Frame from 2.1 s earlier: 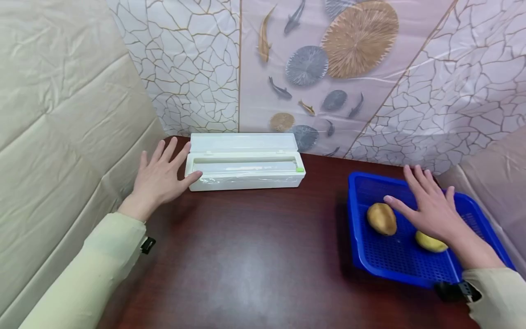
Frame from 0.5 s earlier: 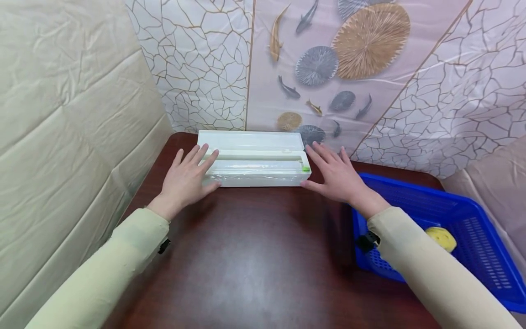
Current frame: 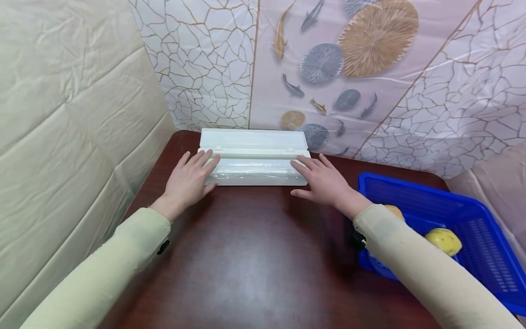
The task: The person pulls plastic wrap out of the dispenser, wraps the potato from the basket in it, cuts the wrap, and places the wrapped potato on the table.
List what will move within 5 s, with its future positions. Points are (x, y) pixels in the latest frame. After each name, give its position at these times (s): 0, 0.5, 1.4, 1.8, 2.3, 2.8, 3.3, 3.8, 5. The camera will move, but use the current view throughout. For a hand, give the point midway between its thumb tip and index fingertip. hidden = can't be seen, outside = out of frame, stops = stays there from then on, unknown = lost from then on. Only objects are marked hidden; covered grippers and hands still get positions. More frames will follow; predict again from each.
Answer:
clear plastic wrap: (256, 173) (256, 173) (254, 173) (253, 172) (253, 167) (255, 161) (255, 155) (256, 150) (258, 133)
left hand: (223, 169) (221, 172) (215, 174) (216, 173) (215, 169) (216, 159) (218, 148) (219, 136) (218, 102)
right hand: (297, 176) (295, 182) (297, 180) (297, 175) (303, 167) (301, 159) (302, 152) (305, 141) (321, 112)

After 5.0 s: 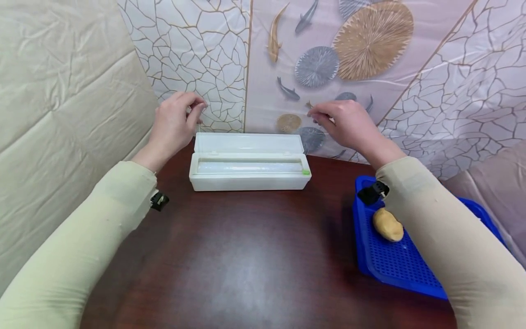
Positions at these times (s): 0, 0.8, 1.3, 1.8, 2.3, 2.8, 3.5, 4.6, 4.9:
clear plastic wrap: (253, 137) (253, 133) (255, 143) (257, 178) (256, 208) (253, 216) stops
left hand: (211, 106) (205, 94) (202, 109) (201, 168) (202, 222) (214, 240) (214, 244) stops
right hand: (317, 116) (324, 105) (330, 127) (328, 186) (315, 230) (304, 245) (301, 250) (303, 259) (305, 259)

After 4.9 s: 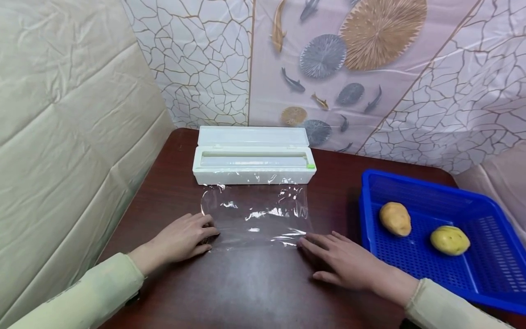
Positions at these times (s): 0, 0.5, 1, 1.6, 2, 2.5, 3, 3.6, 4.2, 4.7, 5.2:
right hand: (310, 254) (313, 264) (316, 259) (339, 218) (373, 197) (401, 202) (399, 206) (390, 210) stops

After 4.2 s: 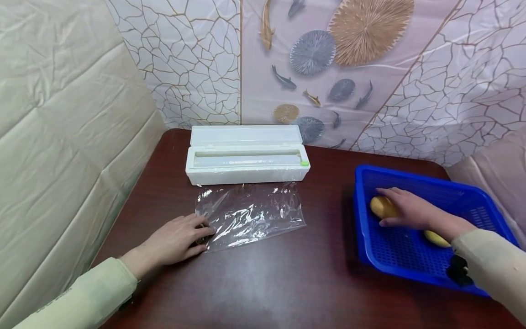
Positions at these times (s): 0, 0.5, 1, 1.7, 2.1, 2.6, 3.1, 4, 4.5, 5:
orange-brown potato: (385, 208) (385, 210) (386, 206) (349, 176) (292, 188) (257, 203) (251, 210) stops
left hand: (217, 238) (217, 238) (218, 238) (217, 238) (217, 238) (217, 238) (216, 238) (213, 238) (215, 240) (212, 247)
right hand: (381, 207) (382, 210) (383, 206) (347, 177) (291, 189) (257, 204) (251, 212) (287, 213) (292, 227) (295, 231)

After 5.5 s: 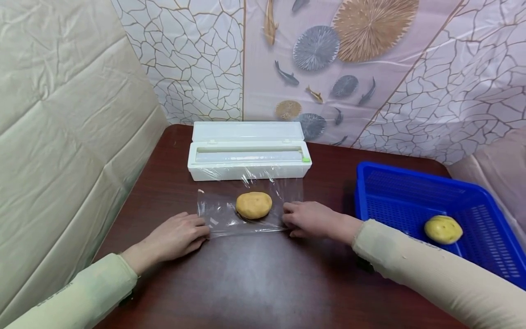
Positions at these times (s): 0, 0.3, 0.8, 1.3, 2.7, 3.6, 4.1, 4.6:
clear plastic wrap: (250, 207) (251, 206) (252, 199) (251, 194) (253, 193) (252, 189) stops
orange-brown potato: (254, 205) (254, 205) (254, 205) (255, 201) (255, 202) (253, 195) stops
left hand: (211, 238) (210, 233) (209, 217) (209, 204) (255, 199) (254, 190) (252, 187) (248, 183)
right hand: (296, 230) (297, 227) (299, 222) (300, 208) (299, 194) (271, 200) (263, 192) (262, 189)

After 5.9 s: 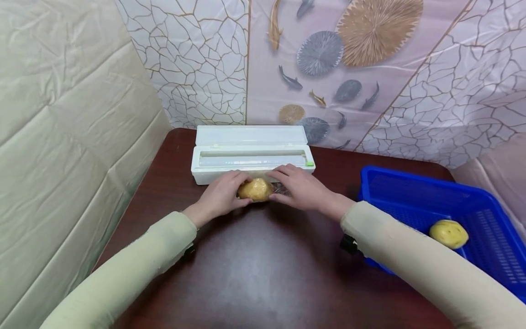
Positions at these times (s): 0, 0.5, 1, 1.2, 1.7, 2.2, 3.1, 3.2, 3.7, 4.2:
clear plastic wrap: (256, 186) (255, 185) (254, 186) (255, 185) (254, 184) (256, 182) (255, 178) (255, 177) (257, 174) (257, 166)
orange-brown potato: (256, 190) (254, 189) (254, 189) (255, 188) (254, 188) (256, 185) (255, 180) (255, 180) (257, 177) (257, 168)
left hand: (257, 190) (257, 189) (257, 188) (258, 187) (257, 184) (256, 185) (256, 180) (256, 181) (259, 177) (257, 168)
right hand: (272, 187) (269, 197) (266, 190) (267, 190) (265, 187) (265, 185) (268, 182) (266, 182) (268, 177) (267, 171)

